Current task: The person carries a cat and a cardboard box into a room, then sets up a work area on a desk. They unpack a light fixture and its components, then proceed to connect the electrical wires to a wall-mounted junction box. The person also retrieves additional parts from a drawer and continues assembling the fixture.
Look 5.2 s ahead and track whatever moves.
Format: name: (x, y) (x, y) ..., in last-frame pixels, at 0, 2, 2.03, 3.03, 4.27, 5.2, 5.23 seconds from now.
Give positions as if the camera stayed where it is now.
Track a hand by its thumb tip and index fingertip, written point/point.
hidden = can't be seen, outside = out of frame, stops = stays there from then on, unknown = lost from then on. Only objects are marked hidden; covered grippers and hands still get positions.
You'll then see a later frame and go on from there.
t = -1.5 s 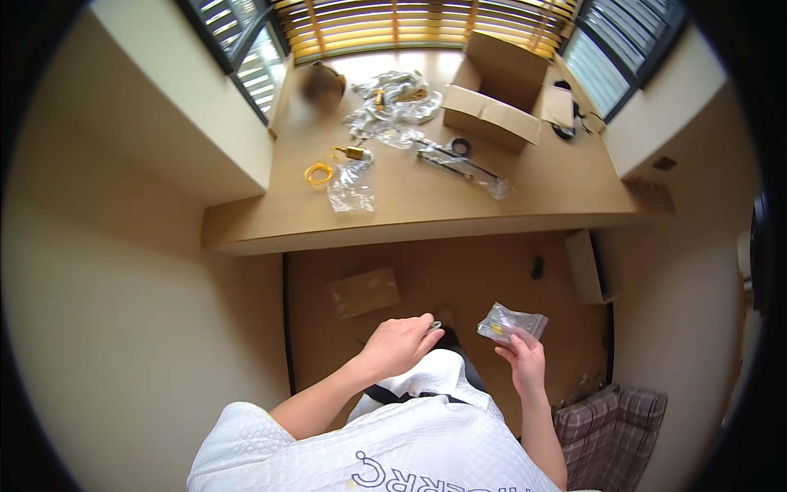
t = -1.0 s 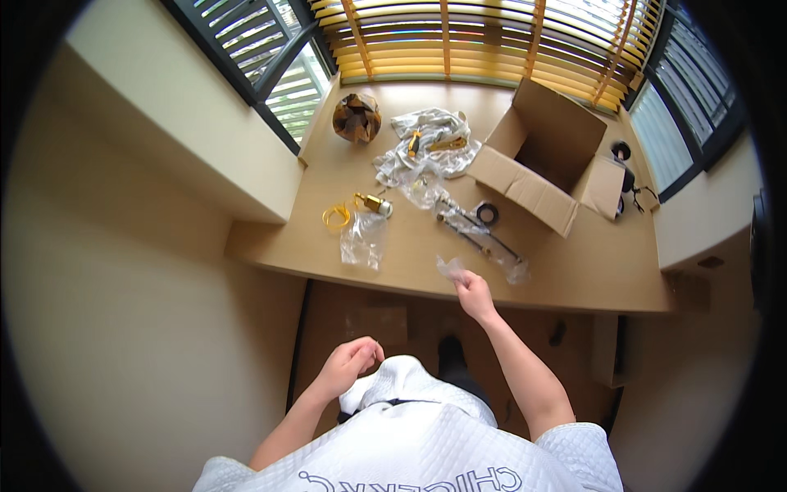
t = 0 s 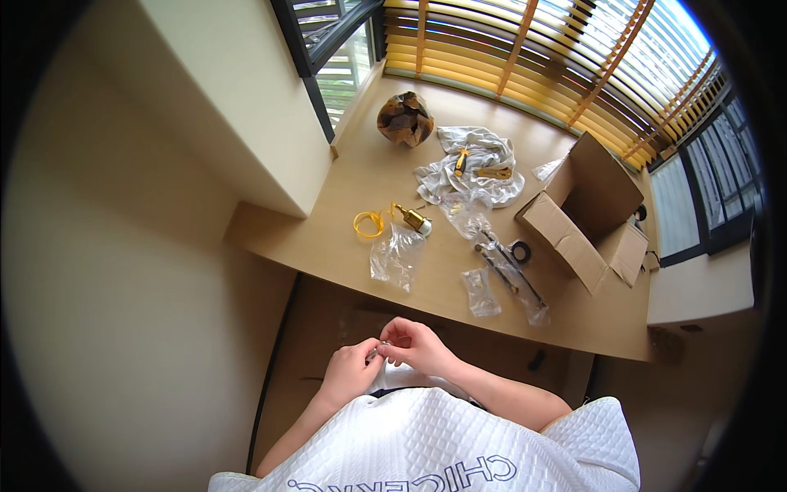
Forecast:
slotted metal mounting bracket: (380, 348) (422, 265) (422, 264) (414, 281) (387, 273) (388, 251) (389, 250)
yellow plastic wall anchors: hidden (456, 219) (456, 219) hidden (492, 256) (465, 237) (465, 237)
left hand: (384, 356)/(382, 348) (403, 277)/(403, 276) (403, 276)/(403, 275) (391, 280)/(393, 278) (359, 269)/(364, 264) (359, 258)/(363, 252) (360, 256)/(365, 251)
right hand: (380, 348)/(383, 343) (439, 257)/(436, 248) (439, 257)/(436, 248) (463, 226)/(457, 211) (503, 248)/(489, 240) (467, 240)/(468, 231) (459, 240)/(457, 231)

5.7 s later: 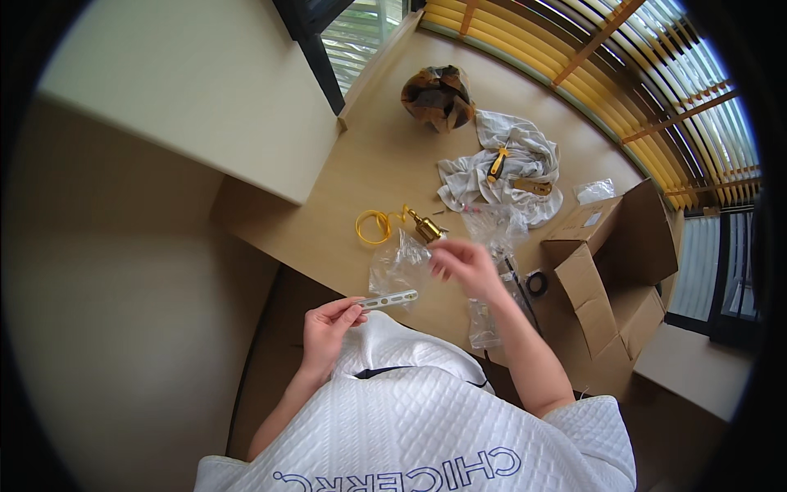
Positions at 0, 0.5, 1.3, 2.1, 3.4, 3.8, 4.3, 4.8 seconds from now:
slotted metal mounting bracket: (386, 300) (375, 303) (366, 306) (265, 333) (275, 251) (163, 205) hidden hidden
left hand: (356, 308)/(362, 299) (345, 312)/(351, 303) (335, 319)/(339, 309) (243, 345)/(249, 335) (234, 264)/(244, 251) (147, 281)/(147, 189) unknown
right hand: (433, 258)/(429, 255) (445, 230)/(446, 226) (441, 211)/(440, 208) (410, 301)/(409, 317) (302, 245)/(314, 256) (211, 139)/(250, 209) unknown

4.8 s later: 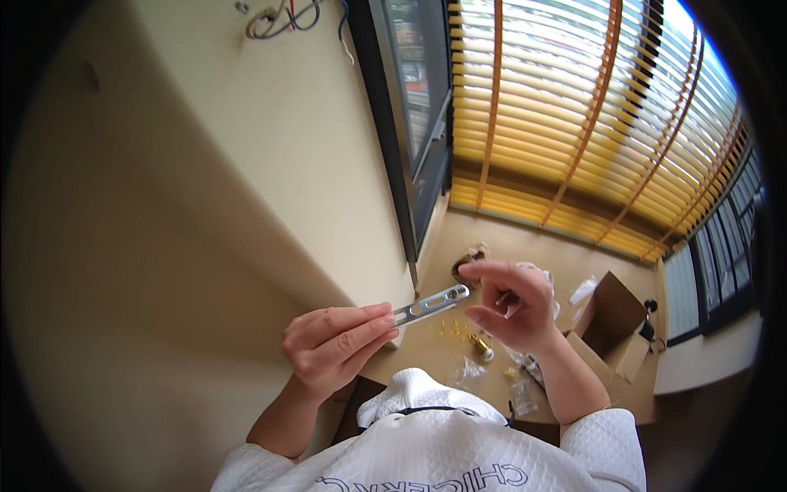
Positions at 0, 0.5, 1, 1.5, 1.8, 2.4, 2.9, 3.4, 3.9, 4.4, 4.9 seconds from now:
slotted metal mounting bracket: (429, 305) (433, 201) outside (249, 13) (244, 30) (242, 33) (243, 30) (242, 29) (245, 25) (243, 25) (238, 26)
left hand: (393, 328)/(388, 318) (372, 249)/(382, 220) outside (197, 28)/(218, 13) (206, 55)/(215, 39) (203, 62)/(217, 25) (195, 66)/(214, 22) (195, 64)/(213, 21) (198, 67)/(213, 25) (192, 70)/(209, 26) (183, 72)/(206, 22)
right hand: (465, 308)/(462, 283) (477, 169)/(465, 143) outside outside/(266, 11) (278, 7)/(271, 20) (280, 20)/(284, 14) (286, 15)/(285, 5) (289, 24)/(286, 2) (284, 19)/(289, 3) (282, 21)/(286, 5) (284, 21)/(283, 4)

